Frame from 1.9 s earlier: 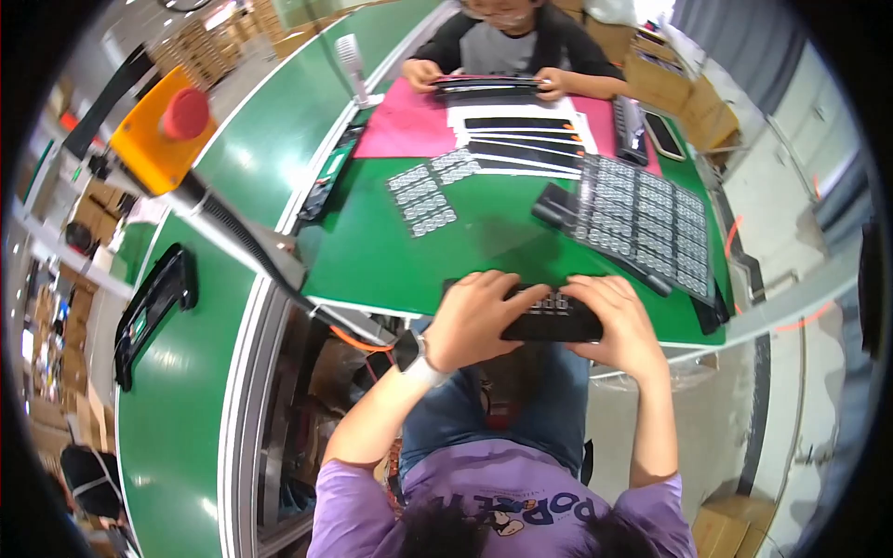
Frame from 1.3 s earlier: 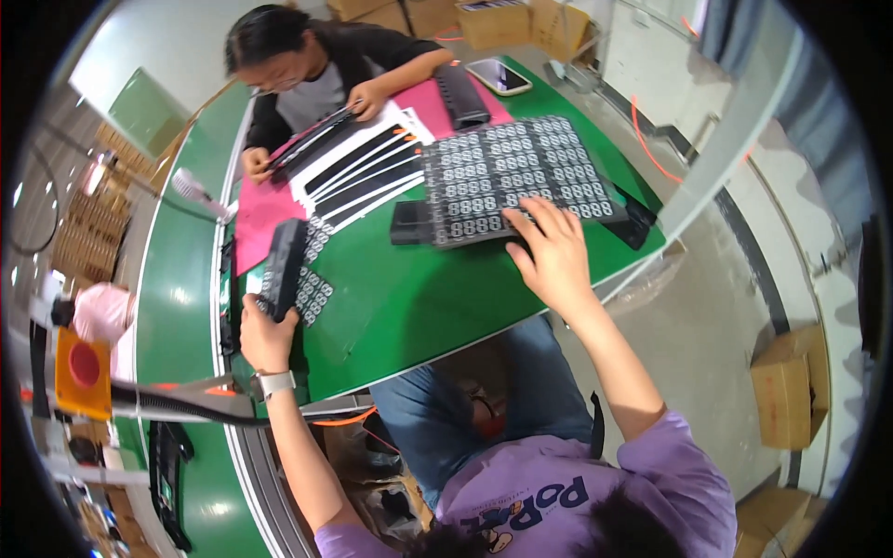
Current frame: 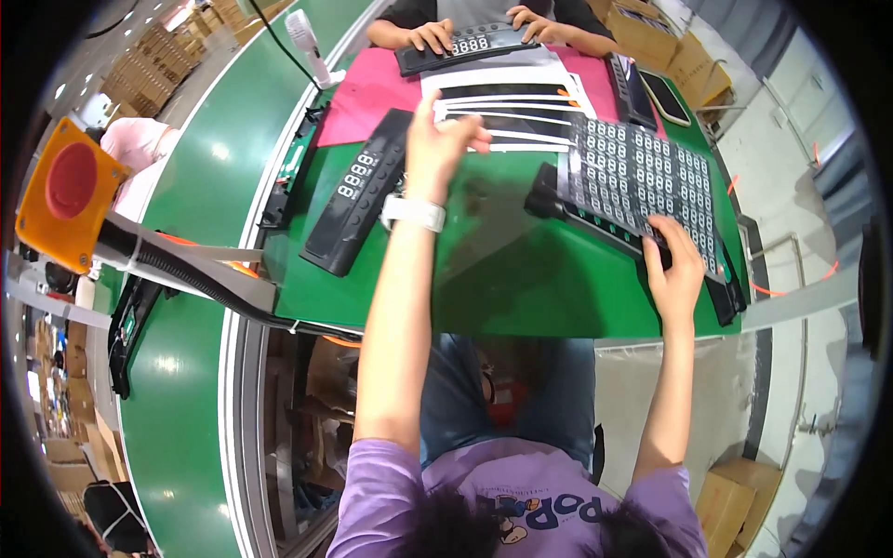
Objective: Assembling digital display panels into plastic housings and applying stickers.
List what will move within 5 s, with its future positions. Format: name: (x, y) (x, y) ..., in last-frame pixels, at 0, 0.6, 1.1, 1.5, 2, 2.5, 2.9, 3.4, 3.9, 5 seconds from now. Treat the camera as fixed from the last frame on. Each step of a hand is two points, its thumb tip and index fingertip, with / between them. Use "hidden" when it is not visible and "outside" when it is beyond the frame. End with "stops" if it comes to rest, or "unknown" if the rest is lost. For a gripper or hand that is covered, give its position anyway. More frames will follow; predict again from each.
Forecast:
black plastic console housing: (726, 290) (726, 290) (721, 296) (732, 306) (701, 278) (637, 261) (626, 275) (683, 331) (625, 358) (567, 303)
black plastic housing with green circuit board: (293, 165) (293, 165) (293, 165) (293, 165) (293, 165) (293, 165) (299, 149) (531, 303) (588, 311) hidden
black plastic housing with button holes: (600, 223) (598, 248) (618, 254) (621, 254) (610, 252) (619, 255) stops
left hand: (477, 116)/(443, 92) (555, 233)/(562, 188) (555, 203)/(555, 184) (552, 196)/(554, 182) (551, 187)/(550, 176) (350, 155)/(327, 140) (303, 185)/(269, 179) (462, 355)/(454, 285) (513, 401)/(510, 328) (496, 333)/(505, 259)
right hand: (651, 238)/(656, 221) (693, 256)/(710, 235) (717, 338)/(733, 334) (745, 350)/(735, 333) (707, 328)/(702, 310) (663, 319)/(660, 306) (636, 338)/(636, 316) (679, 379)/(665, 336) (577, 388)/(589, 364) (584, 358)/(591, 340)

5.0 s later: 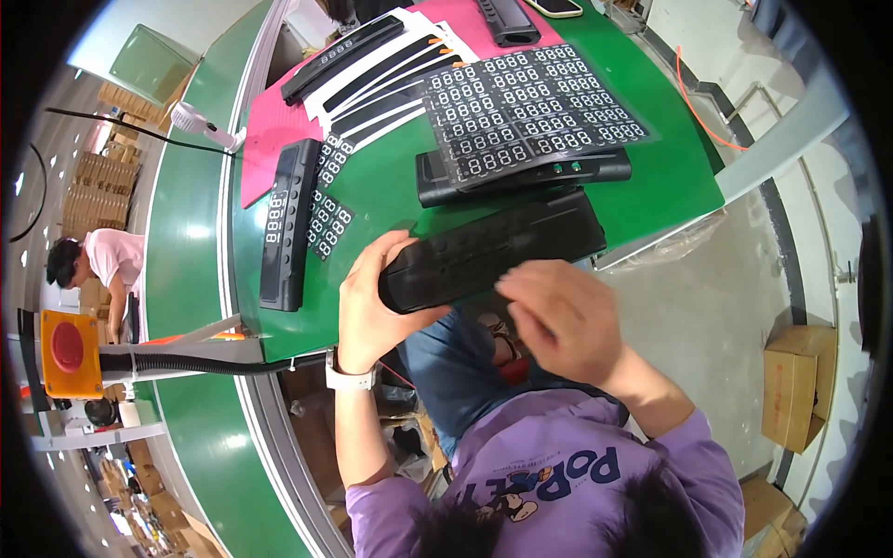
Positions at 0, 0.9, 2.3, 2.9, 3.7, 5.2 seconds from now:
small partly used sheet of digit stickers: (326, 219) (326, 219) (322, 196) (244, 165) (480, 361) (460, 195)
left hand: (439, 307)/(411, 237) (437, 305)/(408, 249) (299, 187)/(259, 189) (267, 187)/(239, 150) (479, 371)/(497, 328) (427, 194)/(432, 169)
right hand: (518, 303)/(508, 286) (544, 158)/(542, 103) (351, 166)/(342, 129) (301, 120)/(302, 15) (605, 394)/(531, 269) (778, 113)/(758, 97)

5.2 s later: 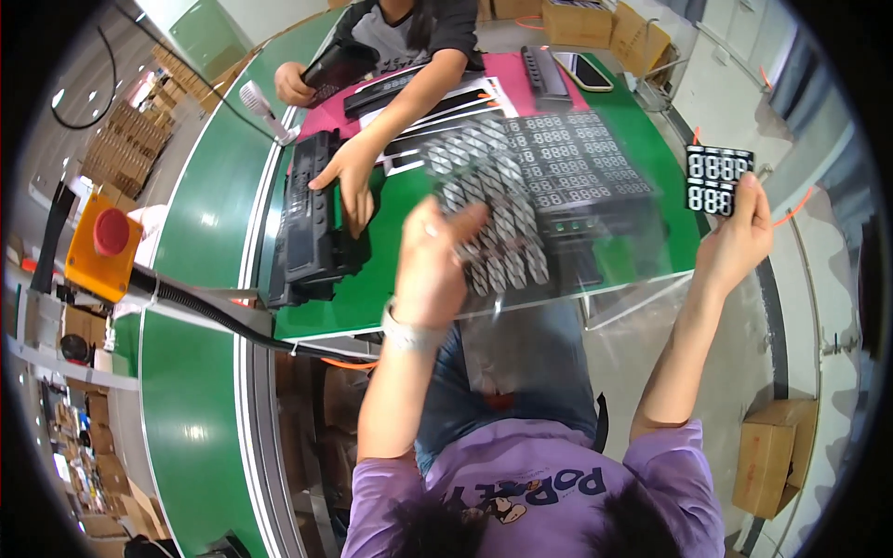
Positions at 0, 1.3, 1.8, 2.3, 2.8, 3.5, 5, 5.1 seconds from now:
small partly used sheet of digit stickers: (491, 216) (527, 183) stops
black digit display sticker: (719, 165) (509, 289) (521, 355) (487, 353) (497, 392) (527, 235) (504, 295) (504, 295)
black digit display sticker: (713, 198) (498, 270) (447, 303) (422, 319) (491, 365) (423, 299) (407, 288) (406, 287)
left hand: (467, 209)/(473, 192) (504, 273)/(518, 288) (454, 334)/(469, 309) (483, 351)/(470, 338) (495, 402)/(501, 375) (480, 317)/(486, 291) (494, 326)/(439, 253) (494, 325)/(437, 254)
right hand: (750, 176)/(735, 165) (562, 321)/(580, 298) (507, 407)/(539, 372) (510, 417)/(502, 390) (515, 394)/(506, 373) (554, 239)/(558, 234) (533, 288)/(537, 280) (532, 289)/(536, 280)

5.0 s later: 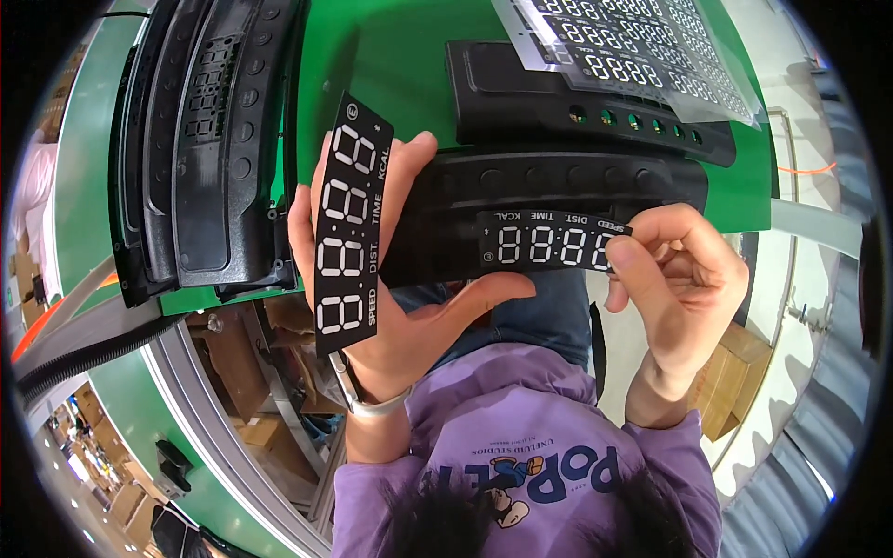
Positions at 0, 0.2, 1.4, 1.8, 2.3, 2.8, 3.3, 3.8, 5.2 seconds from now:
black plastic console housing: (530, 216) (532, 217) (536, 215) (544, 212) (542, 216) (547, 213) (534, 216) (538, 196) hidden
black digit display sticker: (551, 243) (551, 243) (547, 243) (542, 241) (537, 242) (542, 235) (535, 232) (533, 220) hidden
black digit display sticker: (352, 226) (349, 226) (334, 228) (321, 230) (316, 234) (319, 221) (324, 183) (340, 125) (351, 287)
left hand: (521, 290)/(421, 148) (522, 290)/(418, 149) (467, 239)/(387, 152) (471, 238)/(400, 153) (469, 241)/(390, 162) (475, 234)/(396, 153) (429, 241)/(358, 148) (443, 247)/(376, 125) (489, 322)/(428, 232)
right hand: (607, 242)/(623, 236) (606, 243)/(623, 237) (601, 243)/(618, 239) (600, 237)/(613, 235) (593, 229)/(607, 237) (611, 204)/(658, 197) (615, 232)/(658, 158) (614, 222)/(680, 143) (635, 252)/(678, 204)

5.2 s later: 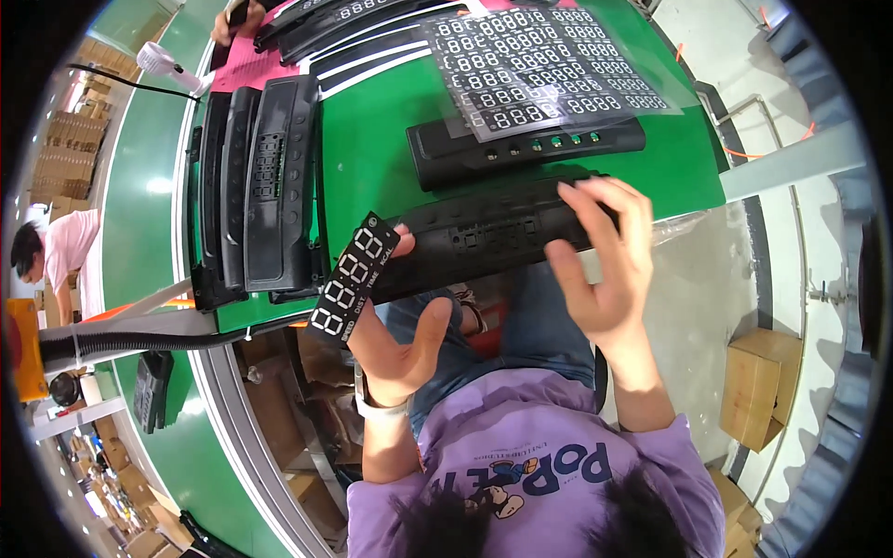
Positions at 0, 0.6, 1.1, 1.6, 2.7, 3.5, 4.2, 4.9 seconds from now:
black plastic housing with green circuit board: (495, 234) (488, 234) (488, 234) (488, 234) (478, 243) (479, 243) (473, 242) (472, 238)
black digit display sticker: (353, 276) (363, 289) (498, 352) (509, 268) (488, 237) (493, 252) (487, 240) (487, 239)
left hand: (446, 302)/(394, 241) (437, 331)/(394, 260) (495, 374)/(483, 369) (473, 309)/(426, 289) (471, 293)/(445, 283) (473, 302)/(437, 295) (472, 293)/(442, 293) (473, 294)/(461, 285)
right hand: (555, 242)/(570, 195) (508, 333)/(501, 309) (545, 364)/(526, 332) (577, 280)/(581, 270) (553, 238)/(552, 228) (562, 272)/(567, 252) (555, 244)/(555, 232) (550, 243)/(552, 232)

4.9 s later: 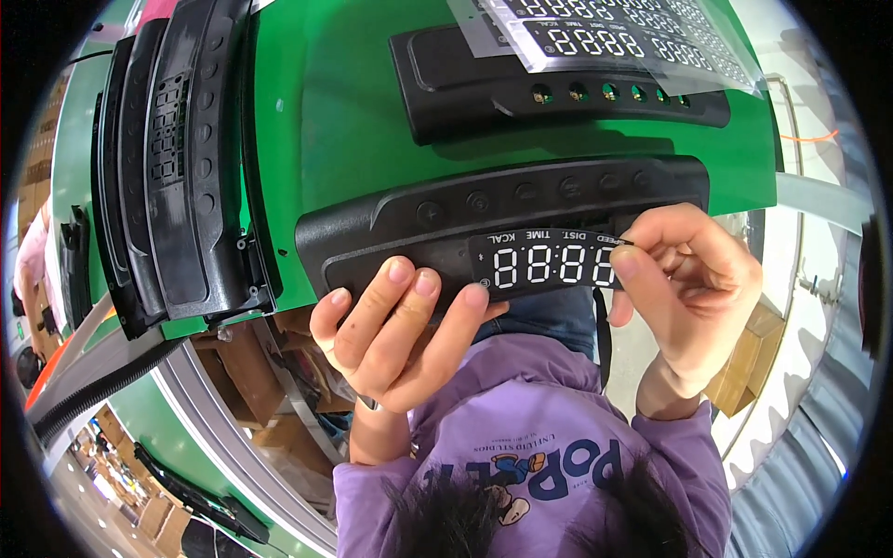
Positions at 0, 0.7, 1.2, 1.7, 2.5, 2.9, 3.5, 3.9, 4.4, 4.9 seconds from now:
black plastic housing with green circuit board: (505, 230) (512, 228) (517, 227) (525, 216) (537, 257) (542, 35) outside outside stops
black digit display sticker: (550, 262) (545, 258) (543, 256) (550, 235) (533, 314) (544, 47) outside outside stops
black plastic console housing: (194, 148) (194, 148) (194, 148) (194, 148) (194, 148) (194, 148) (194, 148) (215, 126) (214, 158) (295, 224)
left hand: (492, 297)/(483, 298) (488, 301)/(481, 284) (483, 303)/(479, 288) (481, 286)/(472, 271) (436, 265)/(413, 196) (293, 240)/(270, 233) (280, 223)/(190, 225) (315, 223)/(183, 224) (285, 275)/(201, 250) (322, 338)/(221, 285)
right hand: (616, 249)/(627, 239) (608, 244)/(616, 238) (600, 241)/(614, 240) (587, 227)/(659, 203) (638, 284)/(630, 208) (664, 118)/(656, 32) outside (396, 171)/(362, 115) (463, 351)/(460, 345) (350, 205)/(238, 200)

